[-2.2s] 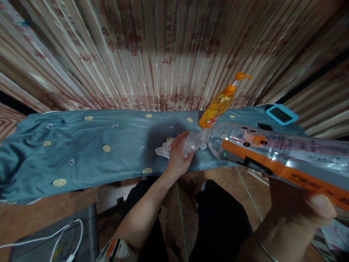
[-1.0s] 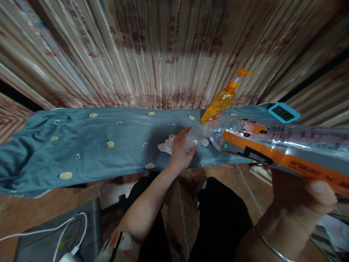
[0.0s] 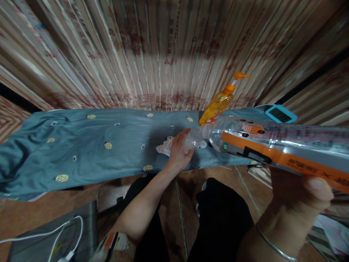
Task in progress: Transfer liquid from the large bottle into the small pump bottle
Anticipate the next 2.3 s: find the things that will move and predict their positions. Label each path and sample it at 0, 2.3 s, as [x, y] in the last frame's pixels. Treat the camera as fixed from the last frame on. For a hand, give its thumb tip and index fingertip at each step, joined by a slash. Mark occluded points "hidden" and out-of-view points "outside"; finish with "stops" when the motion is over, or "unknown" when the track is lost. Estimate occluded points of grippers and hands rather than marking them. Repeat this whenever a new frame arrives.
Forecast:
right hand: [300, 169]/[321, 146] [292, 175]/[299, 168]

